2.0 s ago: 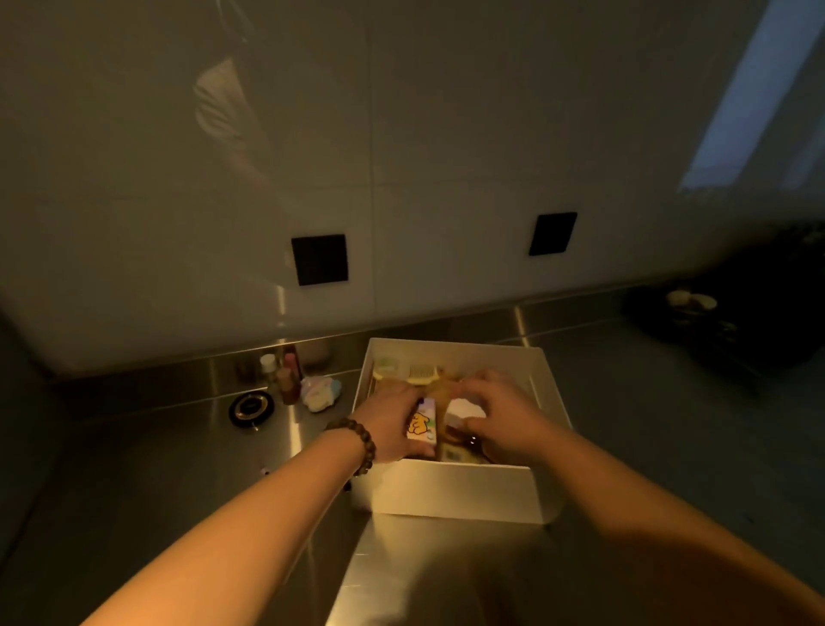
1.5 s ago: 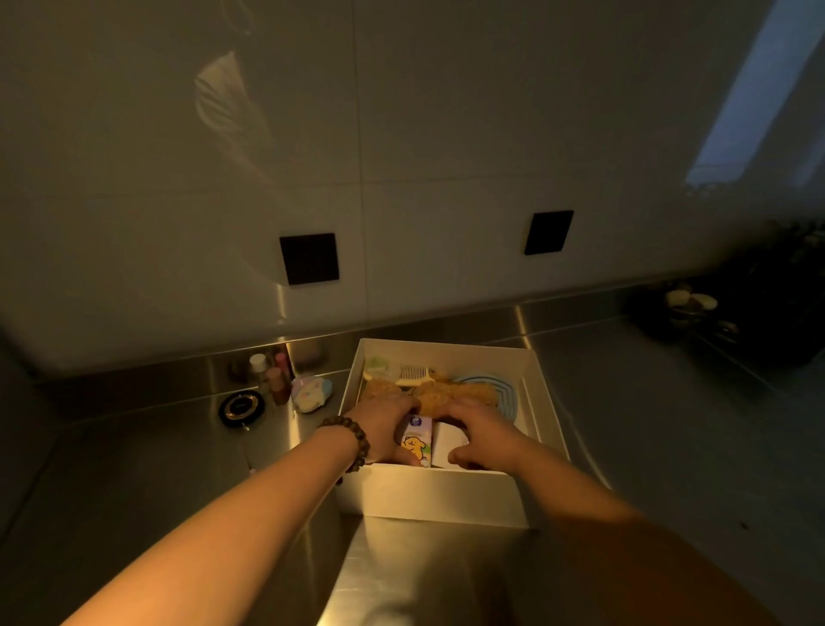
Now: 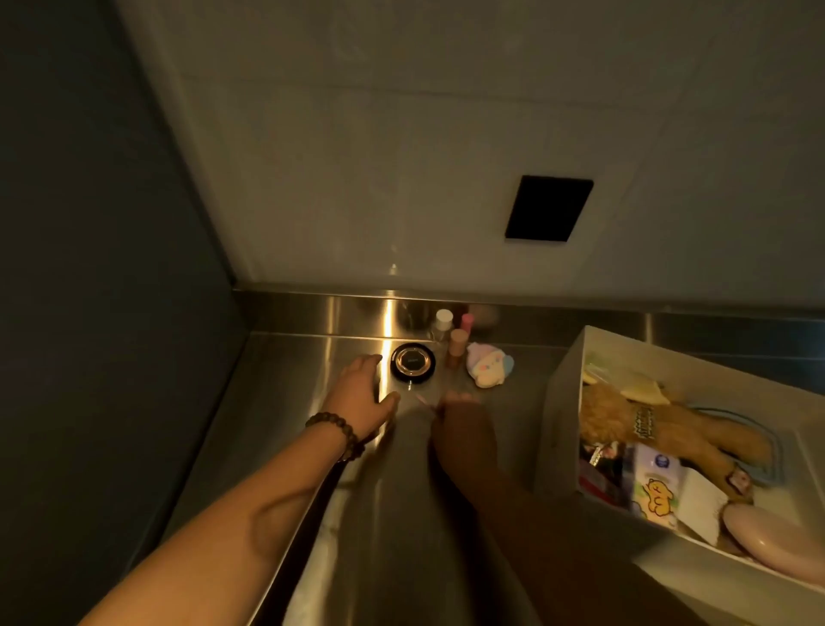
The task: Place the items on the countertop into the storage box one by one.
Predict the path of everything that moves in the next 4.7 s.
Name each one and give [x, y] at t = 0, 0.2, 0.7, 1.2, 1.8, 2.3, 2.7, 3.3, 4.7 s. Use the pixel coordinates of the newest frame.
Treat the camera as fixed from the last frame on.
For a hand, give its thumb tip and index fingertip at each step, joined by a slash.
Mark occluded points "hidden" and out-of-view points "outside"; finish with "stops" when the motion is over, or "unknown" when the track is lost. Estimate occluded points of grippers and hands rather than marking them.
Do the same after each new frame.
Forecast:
round black and gold compact: [412, 363] [414, 362] [401, 361] [414, 341] [649, 436] [626, 465] [623, 465] hidden [619, 464]
thin pink stick: [427, 404] [453, 371] [457, 350] [461, 325] [734, 390] [697, 415] hidden hidden hidden
pair of small bottles with white and peach caps: [450, 337] [450, 337] [450, 337] [450, 337] [450, 337] [450, 337] [450, 337] [448, 344] [442, 320]
small pastel plush toy: [489, 365] [489, 365] [489, 365] [489, 365] [489, 365] [489, 365] [489, 365] [489, 368] [506, 320]
left hand: [398, 392]/[381, 353] [424, 381]/[411, 346] [417, 373]/[401, 343] [431, 364]/[404, 309] [678, 489]/[656, 404] [649, 453]/[630, 353] [639, 460]/[601, 357] [487, 379]/[453, 330] [480, 334]/[457, 313]
right hand: [440, 408]/[437, 407] [457, 388]/[453, 388] [443, 365]/[439, 369] [460, 342]/[457, 342] [734, 412]/[733, 413] [705, 426]/[706, 434] [636, 410]/[642, 369] [497, 361]/[512, 308] [499, 341]/[512, 292]

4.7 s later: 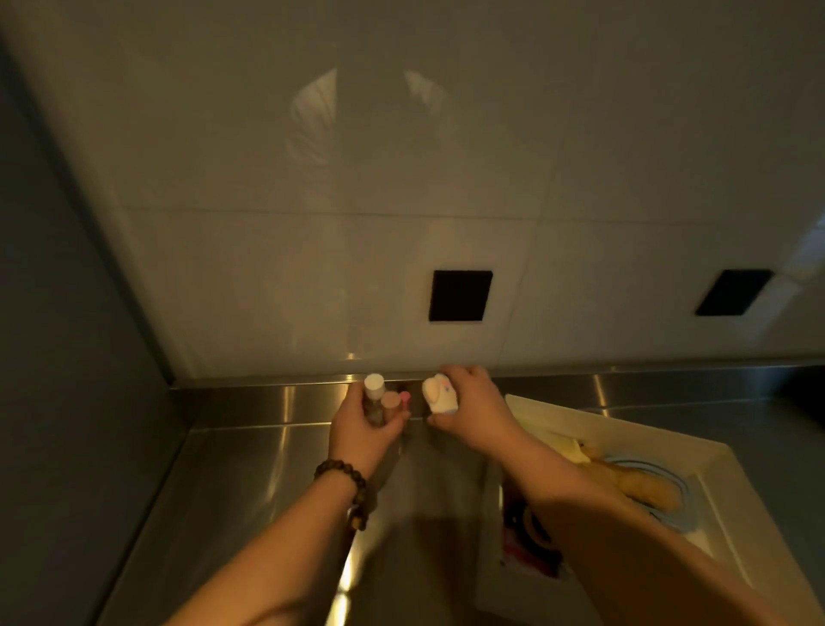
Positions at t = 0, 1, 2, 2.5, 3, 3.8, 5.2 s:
pair of small bottles with white and peach caps: [382, 399] [648, 540] [638, 567] stops
small pastel plush toy: [440, 394] [710, 498] hidden hidden [699, 525] stops
pink-capped lip gloss tube: [405, 400] [405, 400] [405, 400] [405, 400] [404, 404] [536, 382] [720, 485]
left hand: [410, 412]/[387, 394] [709, 591]/[691, 558] [575, 506]/[555, 431] [526, 461]/[511, 419] [416, 405]/[398, 402] [542, 395]/[536, 377] [710, 474]/[704, 483]
right hand: [428, 417]/[437, 369] [728, 547]/[717, 464] [657, 531]/[646, 473] [578, 465]/[596, 403] [574, 464]/[595, 405] [582, 465]/[599, 406] [734, 529]/[739, 470]

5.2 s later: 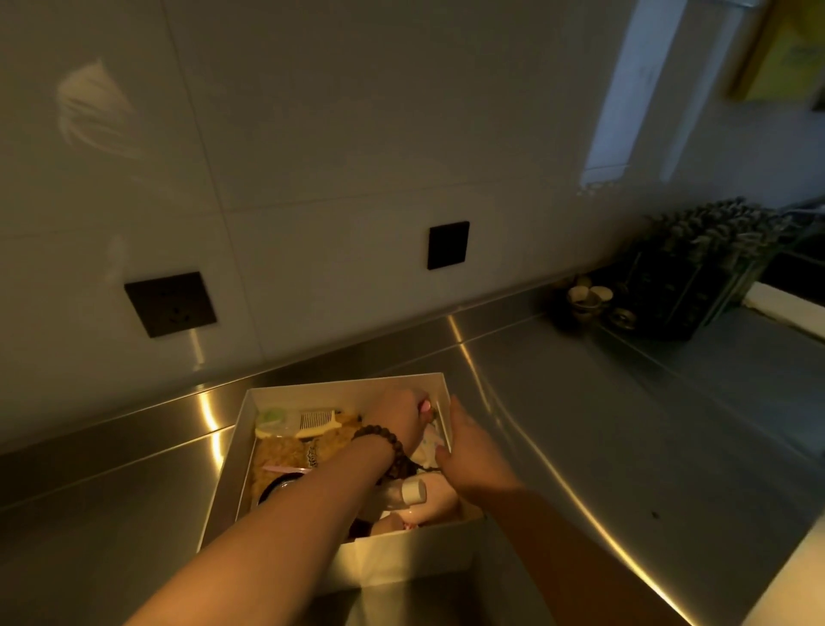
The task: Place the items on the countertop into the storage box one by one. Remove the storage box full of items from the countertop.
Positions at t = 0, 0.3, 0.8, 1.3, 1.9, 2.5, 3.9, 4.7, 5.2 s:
white storage box: [342, 480] [342, 480] [342, 480] [357, 488] [374, 533] outside outside outside hidden
pink-capped lip gloss tube: [425, 408] [436, 415] [442, 435] stops
left hand: [429, 400]/[430, 409] [435, 420]/[420, 389] [307, 459]/[272, 388] [281, 462]/[242, 414] [286, 526]/[241, 463] outside/[254, 598] outside outside unknown
right hand: [439, 440]/[444, 390] [432, 444]/[441, 396] [424, 486]/[432, 412] [419, 459]/[430, 403] [446, 472]/[449, 424] outside unknown

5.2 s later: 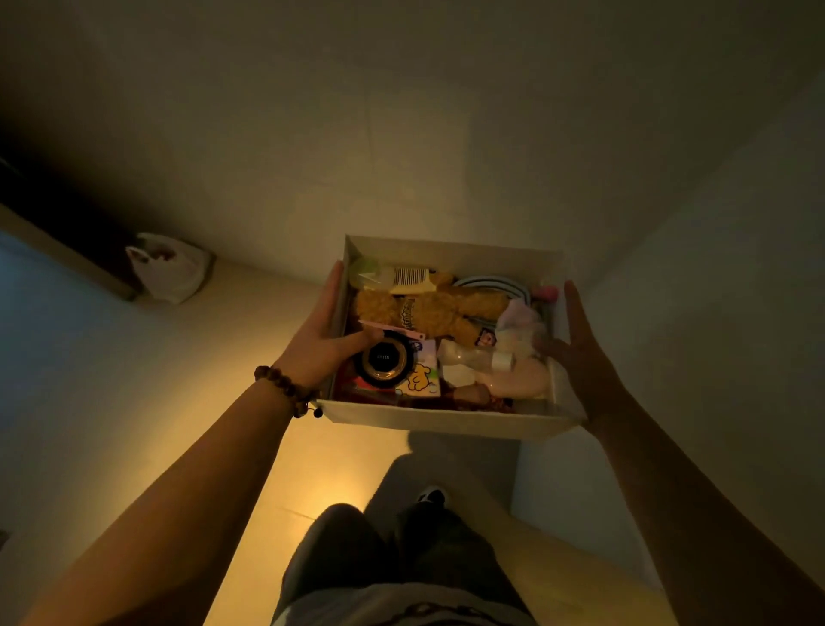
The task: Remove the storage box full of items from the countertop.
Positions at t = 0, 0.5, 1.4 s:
white storage box: [450, 337] [468, 310] [450, 346]
left hand: [382, 335]/[345, 261] [426, 299]/[412, 251] [426, 333]/[422, 311]
right hand: [530, 338]/[564, 283] [513, 319]/[547, 293] [471, 354]/[487, 336]

